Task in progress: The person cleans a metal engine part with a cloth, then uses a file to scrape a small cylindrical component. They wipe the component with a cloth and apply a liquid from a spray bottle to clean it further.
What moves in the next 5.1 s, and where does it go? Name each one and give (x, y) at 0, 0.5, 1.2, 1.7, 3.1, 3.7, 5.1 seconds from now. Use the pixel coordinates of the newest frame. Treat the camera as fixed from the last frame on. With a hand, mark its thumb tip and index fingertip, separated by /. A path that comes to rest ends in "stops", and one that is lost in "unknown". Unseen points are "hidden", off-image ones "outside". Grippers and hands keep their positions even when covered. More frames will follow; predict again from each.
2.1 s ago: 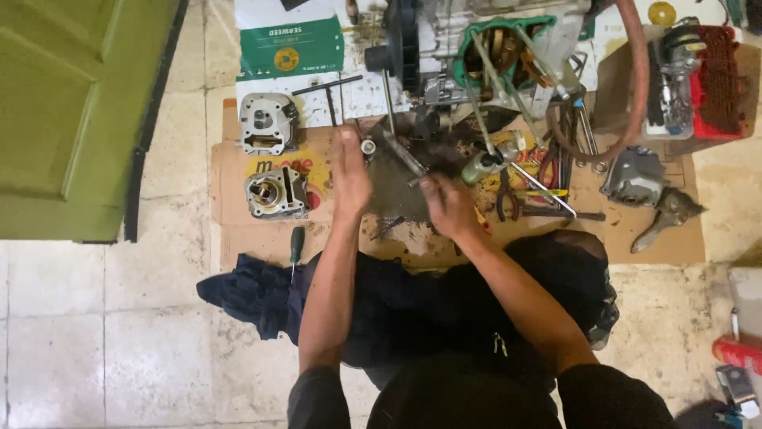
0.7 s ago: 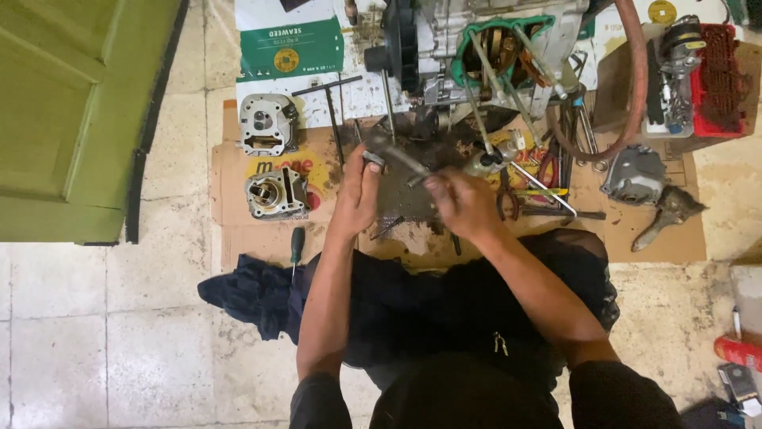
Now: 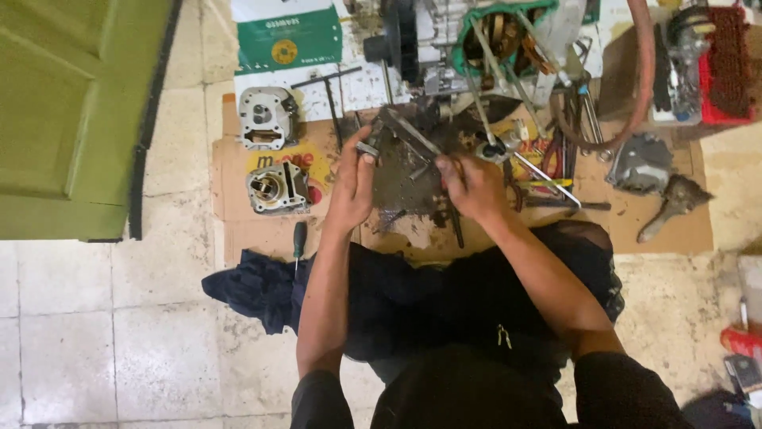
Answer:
small cylindrical metal part with flange: (369, 147) (371, 151) (366, 148) (356, 149) stops
metal file with orange handle: (424, 143) (424, 147) (411, 163) (405, 165) (406, 150) (400, 163) (417, 161)
left hand: (364, 157)/(369, 127) (368, 162)/(376, 131) (369, 155)/(368, 120) (353, 156)/(357, 128) (345, 149)/(349, 135) (342, 151)/(345, 134) (356, 166)/(348, 138)
right hand: (442, 168)/(444, 176) (442, 178)/(444, 189) (436, 170)/(440, 185) (430, 172)/(440, 184) (423, 171)/(437, 188) (420, 176)/(427, 180) (433, 168)/(450, 172)

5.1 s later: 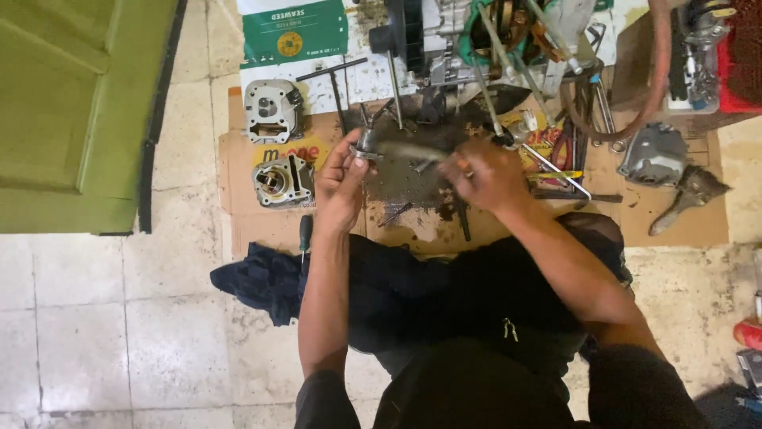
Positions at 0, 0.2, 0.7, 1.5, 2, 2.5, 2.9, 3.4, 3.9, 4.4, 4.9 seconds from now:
small cylindrical metal part with flange: (367, 145) (368, 146) (374, 158) (375, 167) (359, 154) (371, 146) (364, 144) (360, 141) (390, 156) (424, 193) (421, 184)
metal file with orange handle: (426, 154) (440, 144) (435, 150) (428, 160) (451, 177) (470, 183) (561, 175) (556, 150) (568, 153) stops
yellow utility knife: (557, 175) (557, 175) (557, 175) (557, 175) (557, 175) (557, 175) hidden hidden hidden hidden (579, 139)
left hand: (364, 158)/(356, 130) (368, 162)/(357, 134) (370, 171)/(356, 144) (376, 175)/(364, 155) (373, 163)/(354, 138) (370, 147)/(368, 130) (367, 151)/(360, 137) (365, 145)/(355, 134) (391, 171)/(380, 139) (417, 220)/(407, 172) (415, 213)/(403, 167)
right hand: (442, 161)/(460, 165) (444, 161)/(465, 165) (454, 176)/(459, 175) (456, 180)/(456, 181) (455, 206)/(464, 190) (488, 199)/(493, 179) (575, 191)/(584, 177) (543, 188)/(546, 170) (513, 194)/(517, 177) (446, 193)/(453, 175) (446, 190)/(458, 164)

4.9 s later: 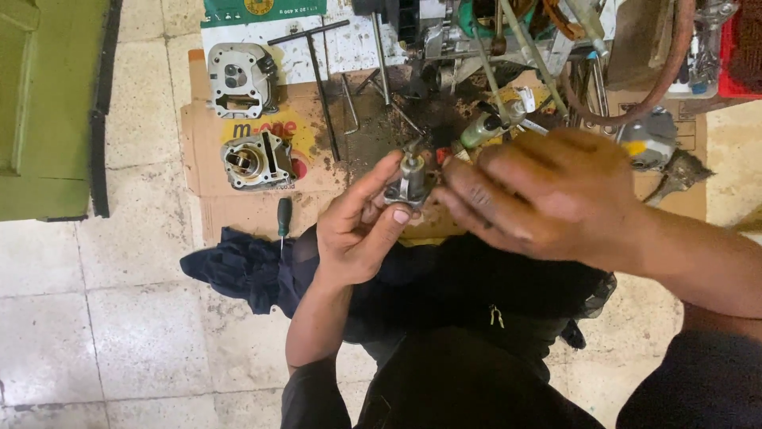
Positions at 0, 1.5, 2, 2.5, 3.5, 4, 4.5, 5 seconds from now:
small cylindrical metal part with flange: (411, 180) (405, 22) (403, 26) (409, 12) (384, 25) (399, 37) (388, 53) (387, 66)
yellow utility knife: (619, 150) outside outside outside outside outside outside (615, 6)
left hand: (405, 214)/(390, 160) (387, 50)/outside (382, 55)/outside (396, 43)/outside (362, 56)/(367, 3) (398, 72)/(384, 20) (395, 81)/(374, 22) (396, 95)/(378, 36)
right hand: (441, 190)/(456, 162) (434, 21)/(446, 7) (431, 25)/(447, 12) outside (433, 31)/(434, 26) (431, 30)/(433, 22) (424, 55)/(423, 43) (419, 88)/(417, 75)

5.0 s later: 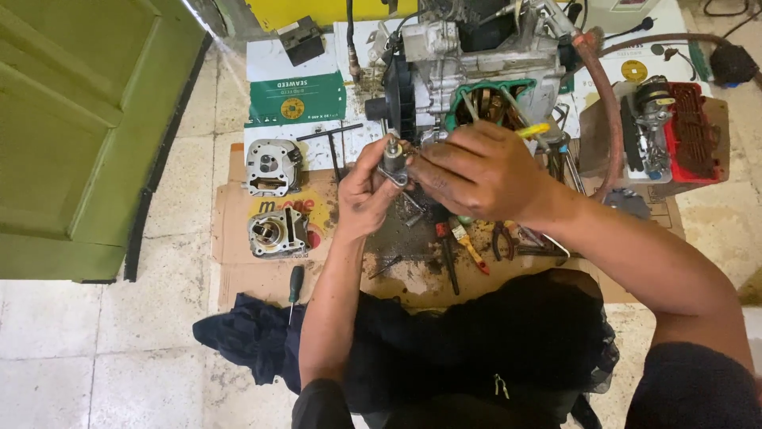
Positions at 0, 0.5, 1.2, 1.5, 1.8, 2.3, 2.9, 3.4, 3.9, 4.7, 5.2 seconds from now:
small cylindrical metal part with flange: (394, 161) (400, 173) (399, 175) (392, 170) (382, 160) (386, 161) (382, 158) (386, 151) (388, 153) (394, 176) (400, 180)
yellow utility knife: (527, 132) (527, 141) (547, 139) (546, 163) (543, 163) (537, 157) (534, 163) (533, 164) (527, 159) (535, 161) hidden
left hand: (401, 181)/(387, 141) (402, 187)/(391, 151) (402, 188)/(386, 160) (399, 176)/(378, 162) (385, 167)/(369, 159) (387, 168)/(371, 162) (383, 162)/(368, 159) (388, 162)/(372, 157) (389, 162)/(372, 157) (387, 179)/(367, 187) (395, 184)/(378, 193)
right hand: (417, 177)/(416, 167) (424, 193)/(424, 183) (437, 187)/(437, 173) (430, 174)/(433, 166) (425, 165)/(430, 160) (416, 163)/(418, 151) (412, 172)/(414, 163) (409, 179)/(413, 167) (404, 185)/(409, 174) (416, 199)/(417, 187) (418, 204)/(408, 171)

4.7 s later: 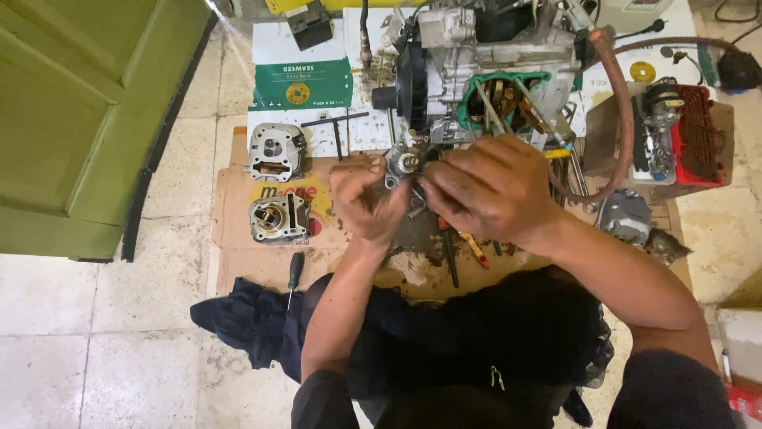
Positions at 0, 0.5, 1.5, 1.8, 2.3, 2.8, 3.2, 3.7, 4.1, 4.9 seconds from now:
small cylindrical metal part with flange: (405, 164) (413, 167) (418, 159) (410, 154) (408, 155) (412, 154) (379, 143) (381, 145) (400, 156) (389, 167)
yellow utility knife: (551, 154) hidden hidden (571, 123) (580, 127) (582, 134) (603, 156) hidden hidden (515, 238)
green spray bottle: hidden hidden (479, 206) (479, 206) (479, 206) (479, 206) (479, 206) (479, 206) (481, 204) (439, 238)
left hand: (398, 167)/(378, 174) (405, 173)/(389, 180) (431, 181)/(406, 148) (419, 175)/(389, 151) (421, 176)/(387, 151) (423, 175)/(389, 148) (395, 157)/(374, 136) (373, 147)/(375, 139) (386, 154)/(397, 152) (378, 162)/(385, 162)
right hand: (429, 187)/(430, 175) (432, 192)/(424, 158) (440, 150)/(431, 112) (444, 166)/(447, 133) (438, 164)/(451, 142) (442, 164)/(456, 144) (472, 187)/(474, 172) (473, 246)/(477, 232) (471, 205)/(485, 195) (415, 174)/(399, 163)

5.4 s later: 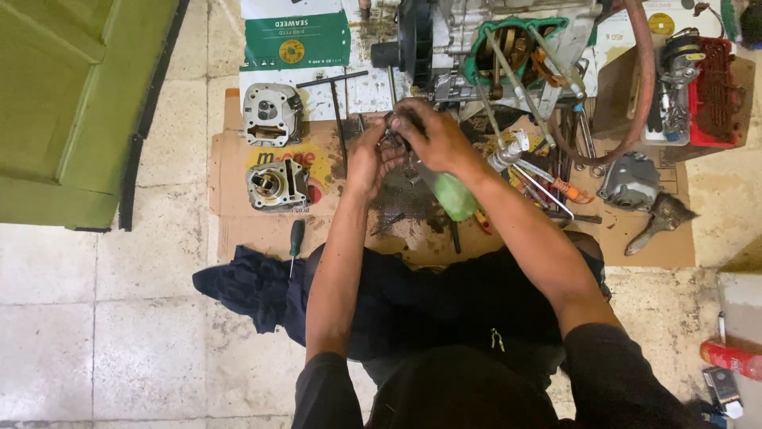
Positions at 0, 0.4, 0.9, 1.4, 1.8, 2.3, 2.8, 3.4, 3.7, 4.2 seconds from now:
small cylindrical metal part with flange: (388, 136) (392, 134) (392, 135) (393, 136) (372, 121) (378, 123) (410, 126) (417, 141) (403, 151) (397, 158)
green spray bottle: (448, 188) (447, 184) (452, 185) (453, 184) (416, 160) (406, 167) (410, 170) hidden hidden hidden
paintbrush with yellow and red handle: (481, 220) (481, 220) (481, 220) (481, 220) (478, 208) (476, 199) (475, 193) (485, 174) (463, 158) (428, 170)
left hand: (382, 121)/(392, 125) (382, 124)/(394, 136) (383, 122)/(393, 136) (384, 123)/(393, 129) (364, 110)/(371, 119) (370, 116)/(373, 122) (404, 118)/(411, 120) (408, 135)/(421, 130) (394, 142)/(403, 136) (385, 133)/(406, 140)
right hand: (398, 132)/(393, 114) (401, 123)/(393, 110) (399, 127)/(394, 114) (401, 125)/(397, 105) (404, 156)/(405, 137) (415, 178)/(423, 149) (472, 208)/(484, 200) (468, 180)/(470, 175) (449, 163)/(452, 161) (419, 166)/(421, 159)

